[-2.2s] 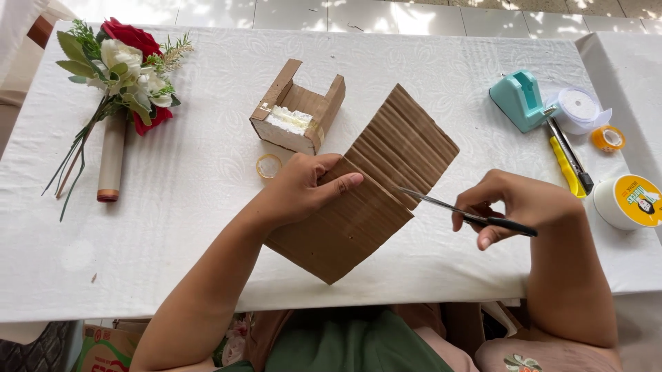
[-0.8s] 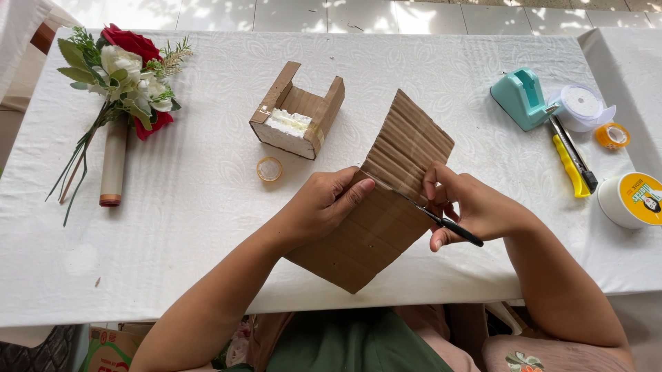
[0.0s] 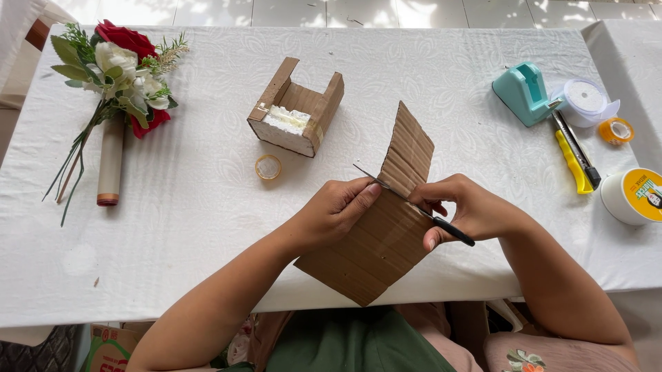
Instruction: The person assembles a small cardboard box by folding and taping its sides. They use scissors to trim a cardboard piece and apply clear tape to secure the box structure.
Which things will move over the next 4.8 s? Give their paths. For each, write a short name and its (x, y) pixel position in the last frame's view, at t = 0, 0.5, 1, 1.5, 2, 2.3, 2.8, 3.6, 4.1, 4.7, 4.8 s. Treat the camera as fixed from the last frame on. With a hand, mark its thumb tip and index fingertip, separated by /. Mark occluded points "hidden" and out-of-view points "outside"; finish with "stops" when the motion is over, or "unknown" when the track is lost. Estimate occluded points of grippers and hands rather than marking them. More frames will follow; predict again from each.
black-handled scissors: (419, 209) (418, 207) (412, 207) (412, 209) (409, 210) (432, 185) (483, 126) (522, 148) stops
larger cardboard sheet: (367, 248) (367, 248) (366, 249) (371, 257) (366, 254) (362, 244) (330, 119) (471, 101) stops
smaller ribbed cardboard panel: (408, 151) (412, 151) (406, 154) (401, 158) (388, 162) (396, 169) (396, 169) (390, 167) (542, 95) (434, 198) (432, 198)
cardboard box with white foam: (297, 111) (297, 111) (297, 111) (297, 111) (297, 111) (297, 111) (297, 111) (309, 111) (393, 160) (421, 201) (419, 201)
left hand: (370, 185)/(377, 209) (368, 184)/(373, 208) (373, 185)/(373, 211) (380, 190)/(375, 218) (378, 185)/(374, 213) (368, 182)/(369, 203) (258, 108)/(260, 95) (327, 147)/(293, 108) (375, 216)/(353, 123) (402, 221)/(374, 155) (404, 217)/(377, 162)
right hand: (422, 250)/(411, 214) (420, 246)/(408, 214) (414, 248)/(401, 215) (414, 253)/(401, 217) (406, 244)/(401, 217) (418, 223)/(416, 197) (469, 127)/(478, 113) (393, 204)/(405, 147) (559, 106)/(572, 65) (432, 178)/(429, 160) (431, 174)/(426, 157)

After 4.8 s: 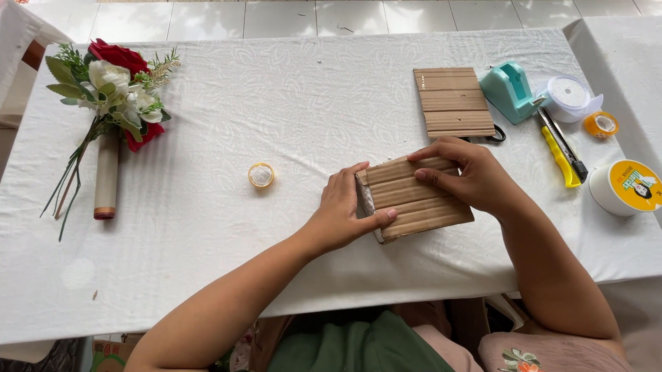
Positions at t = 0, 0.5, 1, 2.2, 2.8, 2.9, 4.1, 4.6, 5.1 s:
smaller ribbed cardboard panel: (418, 197) (412, 195) (402, 164) (378, 205) (381, 207) (378, 206) (368, 179) stops
cardboard box with white foam: (410, 202) (407, 198) (402, 160) (377, 183) (378, 194) (376, 194) (373, 164) stops
left hand: (395, 218)/(367, 165) (394, 219)/(366, 163) (362, 175)/(332, 141) (364, 188)/(350, 152) (362, 179)/(357, 138) (357, 172)/(344, 134) (393, 202)/(338, 131) (392, 202)/(336, 132) (382, 200)/(343, 128)
right hand: (419, 175)/(414, 158) (426, 173)/(424, 132) (431, 155)/(442, 117) (412, 175)/(405, 148) (415, 175)/(411, 150) (413, 175)/(409, 150) (392, 192)/(411, 169) (387, 193)/(410, 165) (386, 198)/(410, 171)

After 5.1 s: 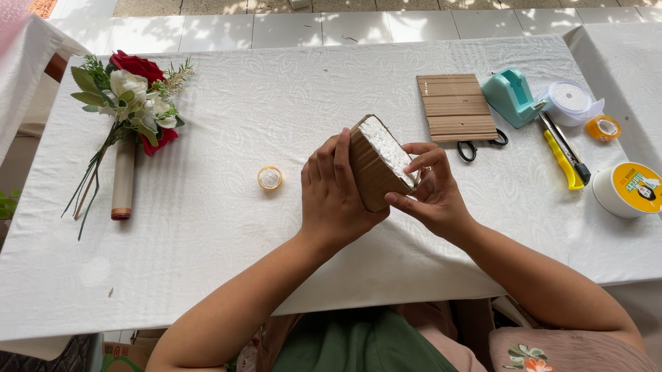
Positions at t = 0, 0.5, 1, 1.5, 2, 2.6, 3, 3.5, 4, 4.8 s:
smaller ribbed cardboard panel: (372, 178) (372, 176) (375, 219) (377, 205) (379, 199) (385, 223) (386, 222) (383, 210) (386, 219) (382, 205)
cardboard box with white foam: (378, 165) (377, 164) (375, 206) (377, 204) (377, 199) (382, 220) (383, 221) (380, 209) (383, 216) (379, 204)
small clear tape roll with yellow core: (270, 178) (270, 178) (270, 178) (270, 178) (270, 178) (270, 178) (269, 179) (258, 178) (261, 179) (395, 156)
left hand: (385, 199)/(347, 130) (388, 195)/(347, 128) (370, 190)/(370, 156) (367, 164)/(371, 164) (360, 167)/(364, 172) (369, 167)/(366, 172) (366, 173)/(360, 175) (365, 167)/(361, 176) (367, 170)/(359, 177) (371, 164)/(362, 168)
right hand: (389, 198)/(412, 172) (399, 193)/(418, 167) (420, 208)/(423, 175) (416, 178)/(409, 158) (505, 101)/(504, 98) (288, 170)/(255, 182) (293, 180)/(258, 165) (285, 171)/(271, 164) (278, 181)/(280, 174) (408, 137)/(414, 142)

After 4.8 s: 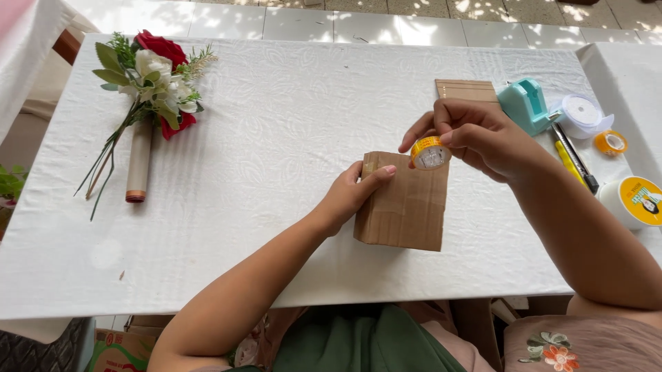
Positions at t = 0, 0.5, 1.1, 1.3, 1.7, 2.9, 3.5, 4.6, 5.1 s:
smaller ribbed cardboard panel: (405, 203) (395, 191) (405, 216) (405, 216) (405, 216) (405, 216) (405, 216) (405, 216) (407, 190)
cardboard box with white foam: (402, 202) (392, 195) (403, 216) (403, 216) (403, 216) (403, 216) (403, 216) (403, 216) (405, 193)
small clear tape roll with yellow core: (429, 154) (451, 182) (420, 190) (415, 192) (426, 176) (476, 208) (470, 178) (499, 168) (451, 183)
left hand: (402, 161)/(383, 166) (380, 158)/(356, 146) (421, 203)/(401, 178) (411, 205)/(393, 178) (410, 193)/(404, 156) (410, 215)/(410, 232) (413, 199)/(408, 214) (377, 152)/(365, 136) (386, 171)/(370, 147)
right hand: (442, 136)/(447, 142) (442, 202)/(457, 176) (425, 206)/(412, 182) (420, 201)/(405, 182) (414, 187)/(405, 179) (444, 202)/(418, 202) (443, 172)/(425, 175) (462, 165)/(460, 181) (427, 167)/(426, 180)

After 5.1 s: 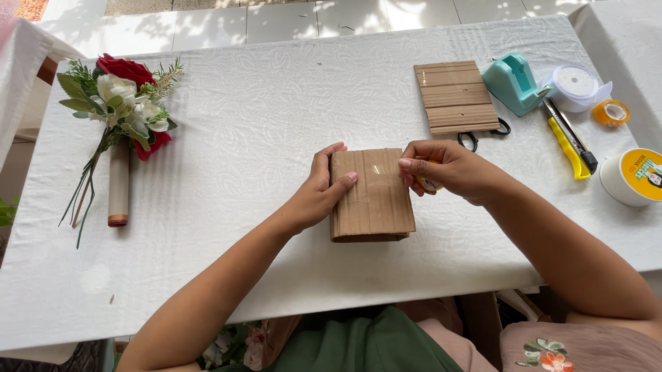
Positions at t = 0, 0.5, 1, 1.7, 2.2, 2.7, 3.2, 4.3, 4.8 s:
smaller ribbed cardboard panel: (373, 192) (372, 189) (386, 187) (392, 186) (397, 188) (404, 185) (400, 186) (401, 190) (394, 194)
cardboard box with white foam: (371, 195) (371, 192) (380, 191) (382, 190) (386, 191) (391, 190) (387, 190) (388, 193) (382, 195)
small clear tape roll with yellow core: (427, 178) (426, 182) (429, 181) (439, 162) (440, 168) (442, 170) (442, 166) (439, 167) hidden
left hand: (356, 172)/(342, 146) (349, 168)/(339, 136) (386, 202)/(369, 153) (391, 212)/(383, 158) (391, 214)/(394, 157) (389, 218)/(391, 149) (387, 219)/(405, 158) (388, 216)/(395, 163) (391, 208)/(388, 165)
right hand: (401, 163)/(401, 177) (403, 169)/(401, 182) (404, 170)/(412, 187) (412, 151)/(424, 165) (410, 156)/(424, 171) (411, 158)/(424, 173) (411, 156)/(422, 170) (412, 170)/(413, 181) (402, 170)/(399, 178)

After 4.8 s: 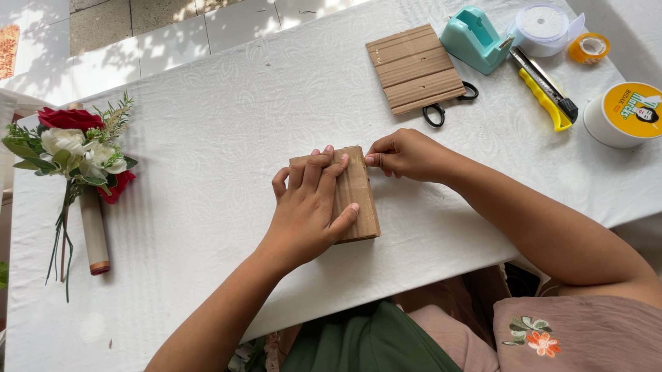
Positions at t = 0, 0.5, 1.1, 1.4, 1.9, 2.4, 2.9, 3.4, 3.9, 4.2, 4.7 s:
smaller ribbed cardboard panel: (343, 196) (330, 198) (309, 201) (303, 202) (271, 205) hidden hidden hidden hidden hidden hidden
cardboard box with white foam: (337, 197) (328, 201) (330, 196) (326, 205) (306, 210) (295, 221) (283, 220) (279, 226) (277, 226) stops
small clear tape roll with yellow core: hidden hidden (371, 144) (360, 153) (347, 172) (354, 168) (360, 164) (364, 167) (379, 165) (389, 159) (380, 164)
left hand: (355, 206)/(346, 161) (345, 195)/(333, 159) (317, 205)/(274, 150) (339, 202)/(272, 148) (312, 212)/(261, 142) (270, 226)/(277, 138) (248, 232)/(275, 136) (235, 240)/(271, 135) (233, 240)/(275, 137) (222, 237)/(264, 133) (234, 206)/(270, 144)
right hand: (368, 159)/(368, 168) (358, 159)/(362, 170) (329, 157)/(350, 153) (319, 168)/(340, 162) (330, 187)/(307, 149) (361, 181)/(331, 172) (360, 159)/(337, 148) (362, 178)/(338, 182) (358, 176)/(344, 153) (370, 166)/(370, 160) (364, 170)/(355, 177)

